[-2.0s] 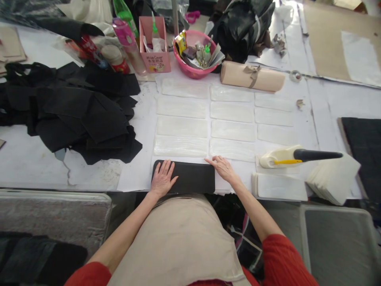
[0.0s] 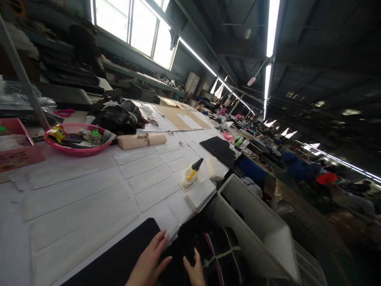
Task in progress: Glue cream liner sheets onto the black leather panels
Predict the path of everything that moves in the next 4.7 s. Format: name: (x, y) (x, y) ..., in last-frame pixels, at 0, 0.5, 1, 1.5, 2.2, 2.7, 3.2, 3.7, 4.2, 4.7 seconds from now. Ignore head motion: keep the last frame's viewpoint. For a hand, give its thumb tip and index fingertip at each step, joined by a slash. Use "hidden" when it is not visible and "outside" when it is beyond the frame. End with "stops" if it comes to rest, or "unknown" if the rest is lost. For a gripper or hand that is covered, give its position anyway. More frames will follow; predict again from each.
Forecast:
cream liner sheet: (86, 241) (86, 241) (86, 241) (86, 241) (94, 231) (86, 230) (65, 235) (83, 246) (100, 246) (111, 260)
left hand: (168, 256)/(173, 235) (177, 273)/(181, 261) (48, 283)/(51, 281) (19, 285)/outside (31, 272)/(29, 280) (27, 276)/(25, 280) (44, 281)/(44, 273) (44, 278)/(37, 279) outside outside

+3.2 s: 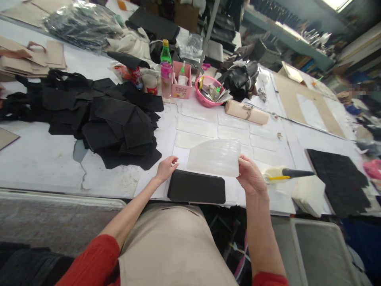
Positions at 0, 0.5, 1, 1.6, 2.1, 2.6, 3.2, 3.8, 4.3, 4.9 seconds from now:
cream liner sheet: (214, 157) (211, 170) (217, 177) (211, 188) (202, 190) (202, 189) (200, 188) stops
left hand: (177, 164)/(178, 161) (182, 164)/(179, 162) (181, 171)/(177, 168) (178, 185)/(172, 186) (178, 188)/(171, 189) (178, 186)/(172, 188) stops
right hand: (236, 159)/(237, 161) (247, 176)/(248, 172) (254, 185)/(256, 183) (240, 190)/(239, 190) (225, 192)/(224, 193) stops

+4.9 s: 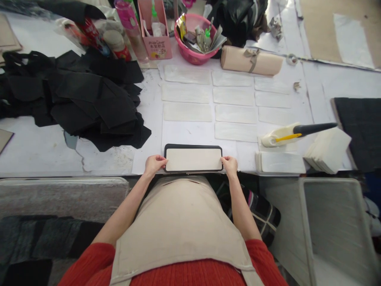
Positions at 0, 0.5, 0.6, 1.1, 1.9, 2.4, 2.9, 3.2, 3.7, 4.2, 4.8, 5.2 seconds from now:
left hand: (168, 161)/(166, 161) (169, 161)/(166, 162) (169, 161)/(166, 162) (169, 161)/(166, 161) (170, 160)/(165, 161) (183, 159)/(183, 149) (187, 163)/(186, 148) stops
right hand: (222, 159)/(221, 160) (223, 159)/(221, 160) (223, 160)/(221, 160) (223, 159)/(221, 159) (222, 158)/(223, 160) (205, 155)/(209, 148) (208, 154)/(213, 146) (234, 160)/(239, 154) (215, 177)/(217, 167) (208, 169)/(212, 158) (210, 162)/(215, 152) (211, 160)/(215, 150)

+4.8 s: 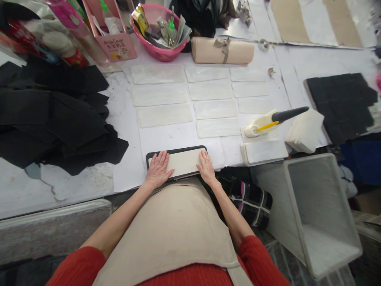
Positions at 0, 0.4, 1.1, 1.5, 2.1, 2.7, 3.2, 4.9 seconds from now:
black leather panel: (177, 163) (177, 163) (180, 163) (177, 165) (168, 138) stops
cream liner sheet: (178, 163) (178, 163) (180, 163) (177, 165) (168, 138) stops
right hand: (197, 163)/(200, 152) (197, 161)/(200, 150) (207, 162)/(208, 156) (205, 165)/(206, 157) (196, 138)/(196, 131) (190, 134)/(188, 131) (185, 134)/(186, 137) (219, 169)/(213, 168)

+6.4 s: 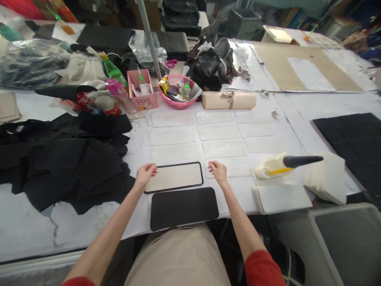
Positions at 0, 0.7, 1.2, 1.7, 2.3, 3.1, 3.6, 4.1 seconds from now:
cream liner sheet: (174, 153) (174, 153) (175, 153) (169, 146) (161, 155) (145, 167) (149, 181) (167, 206)
left hand: (158, 165)/(157, 166) (149, 158)/(152, 158) (151, 155)/(150, 155) (151, 145)/(147, 145) (129, 157)/(125, 156) (105, 176)/(102, 172) (106, 193)/(103, 188) (122, 221)/(127, 211)
right hand: (210, 163)/(208, 164) (201, 152)/(201, 152) (202, 152)/(201, 152) (201, 153)/(200, 153) (192, 168)/(195, 165) (177, 183)/(180, 179) (194, 186)/(197, 185) (211, 215)/(214, 214)

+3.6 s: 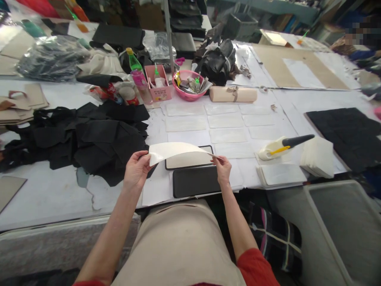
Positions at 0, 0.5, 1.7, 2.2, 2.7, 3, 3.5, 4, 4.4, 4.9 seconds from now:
cream liner sheet: (180, 149) (196, 167) (228, 187) (230, 192) (227, 192) (226, 190) (235, 187) (235, 191) (212, 184) (200, 182)
left hand: (151, 155)/(147, 153) (162, 179)/(161, 175) (191, 181)/(190, 179) (199, 179)/(199, 179) (200, 179)/(200, 182) (195, 182)/(193, 184) (205, 178)/(206, 178) (204, 179)/(203, 183) (186, 185)/(183, 187) (177, 183)/(174, 186)
right hand: (214, 157)/(215, 158) (230, 174)/(232, 175) (257, 197)/(261, 199) (258, 204)/(263, 207) (255, 202)/(261, 206) (254, 194)/(259, 198) (258, 196)/(264, 199) (260, 196)/(266, 199) (239, 182)/(242, 185) unknown

